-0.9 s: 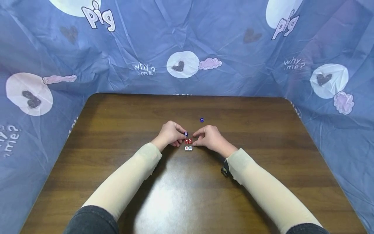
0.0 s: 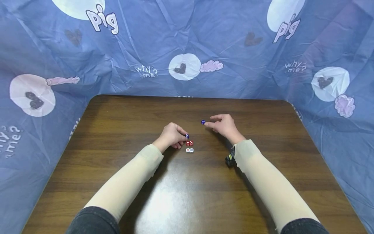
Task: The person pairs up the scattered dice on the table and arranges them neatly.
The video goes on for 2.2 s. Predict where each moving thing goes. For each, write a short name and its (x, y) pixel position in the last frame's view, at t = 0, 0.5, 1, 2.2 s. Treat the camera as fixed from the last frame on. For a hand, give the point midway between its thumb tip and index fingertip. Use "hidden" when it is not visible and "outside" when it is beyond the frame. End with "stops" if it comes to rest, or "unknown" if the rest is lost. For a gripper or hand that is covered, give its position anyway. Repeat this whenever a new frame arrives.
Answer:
blue die: (203, 122) (203, 122) (203, 122) (193, 136)
right hand: (205, 121) (201, 122) (200, 122) (191, 136)

